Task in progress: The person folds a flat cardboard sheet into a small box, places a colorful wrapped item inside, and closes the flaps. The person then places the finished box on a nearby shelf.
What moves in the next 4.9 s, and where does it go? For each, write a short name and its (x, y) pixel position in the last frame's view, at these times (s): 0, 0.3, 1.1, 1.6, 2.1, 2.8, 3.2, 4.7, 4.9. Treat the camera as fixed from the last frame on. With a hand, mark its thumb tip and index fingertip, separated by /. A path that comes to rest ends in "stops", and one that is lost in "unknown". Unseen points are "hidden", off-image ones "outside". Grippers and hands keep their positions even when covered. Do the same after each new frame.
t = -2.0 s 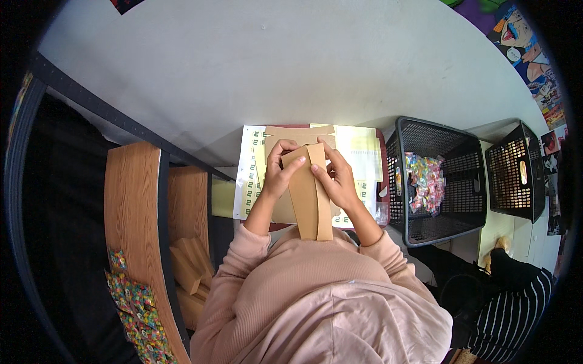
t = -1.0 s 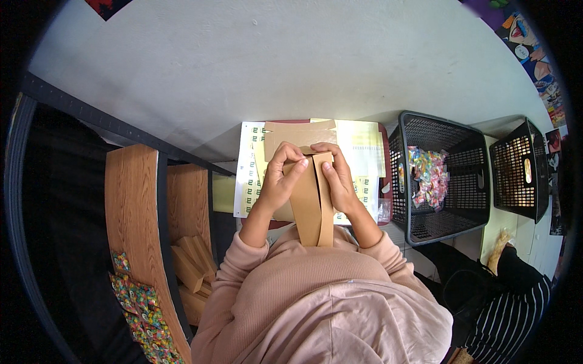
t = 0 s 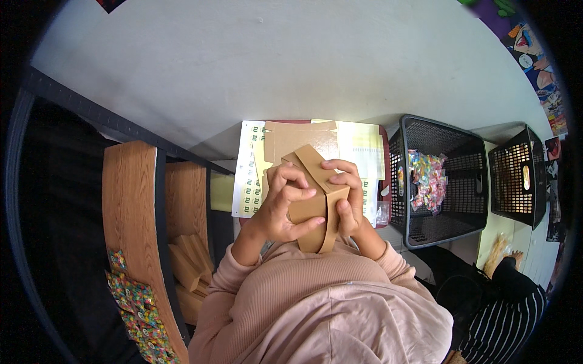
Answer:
brown cardboard box: (314, 195) (310, 200) (310, 201) (296, 204) (283, 210) (244, 221) (241, 262) (225, 325) (216, 322)
left hand: (321, 219)/(312, 192) (322, 211)/(313, 185) (311, 185)/(305, 168) (275, 189)/(273, 164) (285, 194)/(284, 175) (234, 202)/(251, 186) (240, 238)/(245, 216) (227, 321)/(230, 319) (218, 320)/(218, 320)
right hand: (340, 201)/(329, 176) (343, 191)/(331, 170) (328, 179)/(318, 158) (314, 197)/(301, 167) (298, 206)/(290, 168) (280, 257)/(269, 237) (301, 265)/(299, 248) (262, 278)/(260, 270) (268, 273)/(265, 265)

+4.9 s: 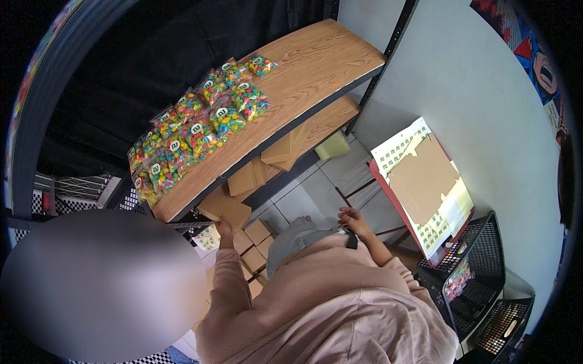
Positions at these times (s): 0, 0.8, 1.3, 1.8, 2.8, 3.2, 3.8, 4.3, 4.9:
left hand: (220, 211)/(217, 212) (231, 199)/(223, 200) (236, 211)/(223, 217) (314, 198)/(310, 199) (385, 176)/(384, 165) (387, 171)/(386, 163) (391, 178)/(399, 160) (392, 197)/(404, 168) (382, 180)/(384, 164)
right hand: (341, 215)/(340, 210) (358, 210)/(359, 204) (365, 212)/(367, 208) (414, 225)/(419, 226) (417, 224)/(424, 224) (417, 220)/(421, 224) (418, 219)/(432, 214) (401, 203)/(422, 203) (415, 213)/(430, 212)

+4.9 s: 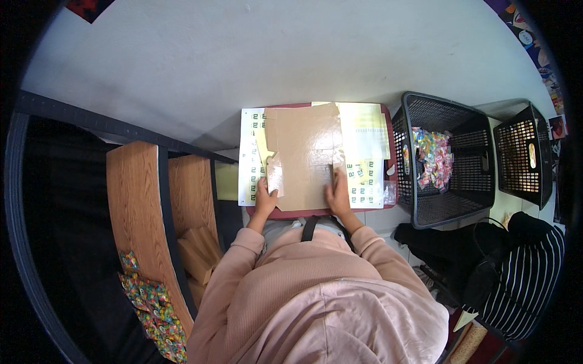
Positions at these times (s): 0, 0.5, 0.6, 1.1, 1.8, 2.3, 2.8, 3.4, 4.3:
left hand: (276, 194)/(264, 178) (291, 208)/(291, 187) (292, 209)/(291, 186) (283, 218)/(289, 198) (281, 206)/(284, 204) (298, 216)/(307, 200) (299, 224)/(306, 196) (301, 223)/(305, 195) (266, 204)/(273, 198)
right hand: (328, 186)/(339, 168) (330, 204)/(328, 185) (330, 206)/(328, 184) (326, 216)/(325, 196) (324, 208)/(325, 202) (323, 191)/(323, 186) (309, 211)/(309, 188) (307, 212)/(308, 188) (337, 209)/(334, 203)

